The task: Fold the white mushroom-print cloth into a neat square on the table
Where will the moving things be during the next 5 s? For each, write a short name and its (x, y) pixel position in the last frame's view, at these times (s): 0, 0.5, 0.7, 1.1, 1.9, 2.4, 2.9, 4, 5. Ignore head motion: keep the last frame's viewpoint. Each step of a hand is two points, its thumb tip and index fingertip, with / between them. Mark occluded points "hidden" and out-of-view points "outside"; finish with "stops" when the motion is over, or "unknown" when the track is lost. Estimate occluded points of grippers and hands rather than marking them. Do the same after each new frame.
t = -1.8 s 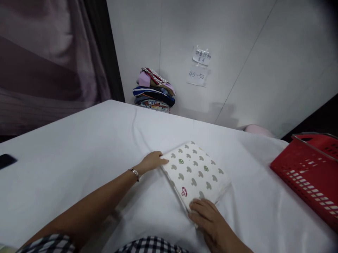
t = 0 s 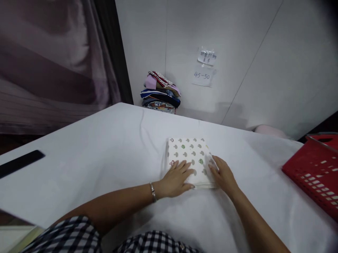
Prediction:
left hand: (194, 187)/(195, 171) (187, 188)/(194, 180) (173, 176)/(181, 174) (183, 179)/(187, 180) (183, 180)/(182, 182) (185, 179)/(183, 181) (184, 183)/(183, 183) (180, 182)/(181, 185) (178, 185)/(176, 183)
right hand: (211, 165)/(210, 155) (207, 169)/(206, 161) (208, 183)/(205, 175) (199, 189)/(196, 188) (200, 191)/(195, 192) (199, 191)/(196, 191) (198, 192)/(196, 194) (200, 196)/(194, 194) (195, 197)/(189, 190)

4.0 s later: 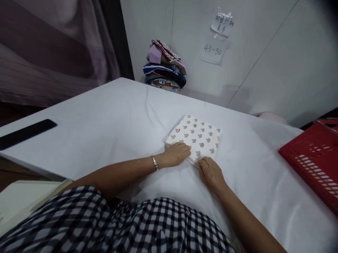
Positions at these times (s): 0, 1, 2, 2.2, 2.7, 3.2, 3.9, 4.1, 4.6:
left hand: (185, 154)/(186, 157) (183, 157)/(181, 155) (191, 161)/(188, 161) (195, 158)/(189, 159) (194, 160)/(189, 160) (178, 138)/(177, 130) (186, 150)/(186, 150) (187, 151)/(187, 151) (184, 150)/(185, 150)
right hand: (203, 166)/(198, 164) (198, 166)/(193, 161) (194, 162)/(192, 150) (205, 139)/(205, 127) (209, 137)/(213, 132) (209, 157)/(216, 144) (200, 155)/(196, 152) (200, 154)/(196, 154) (197, 154)/(194, 152)

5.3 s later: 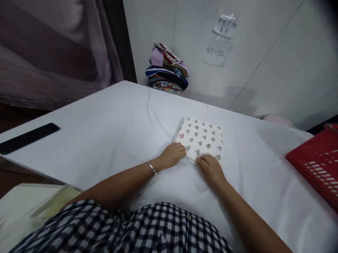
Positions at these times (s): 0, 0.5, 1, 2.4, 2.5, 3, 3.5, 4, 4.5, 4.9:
white mushroom-print cloth: (200, 140) (199, 142) (198, 140) (200, 142) (199, 143) (198, 147) (196, 146) (197, 148) stops
left hand: (183, 154)/(183, 157) (189, 160)/(190, 162) (193, 161)/(191, 162) (188, 149)/(184, 136) (188, 148)/(181, 136) (177, 140)/(171, 128) (175, 136)/(170, 125) (176, 152)/(170, 157) (177, 160)/(171, 165) (178, 167)/(173, 171)
right hand: (199, 163)/(196, 160) (203, 168)/(195, 161) (209, 160)/(207, 150) (213, 148)/(216, 142) (213, 153)/(215, 145) (214, 165)/(215, 153) (214, 147)/(219, 141) (202, 155)/(199, 147) (187, 161)/(182, 156) (174, 134)/(171, 129)

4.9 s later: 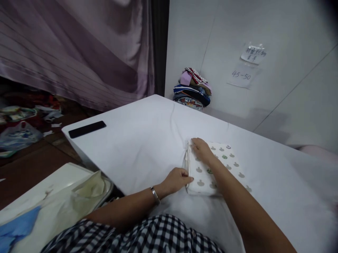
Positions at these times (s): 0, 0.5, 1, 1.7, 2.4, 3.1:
left hand: (193, 180)/(187, 183) (195, 187)/(185, 192) (195, 187)/(186, 193) (190, 175)/(187, 180) (190, 171)/(185, 164) (183, 159)/(182, 153)
right hand: (193, 146)/(190, 141) (188, 143)/(187, 143) (187, 143)/(185, 143) (191, 158)/(188, 153) (210, 180)/(204, 169) (232, 181)/(234, 171)

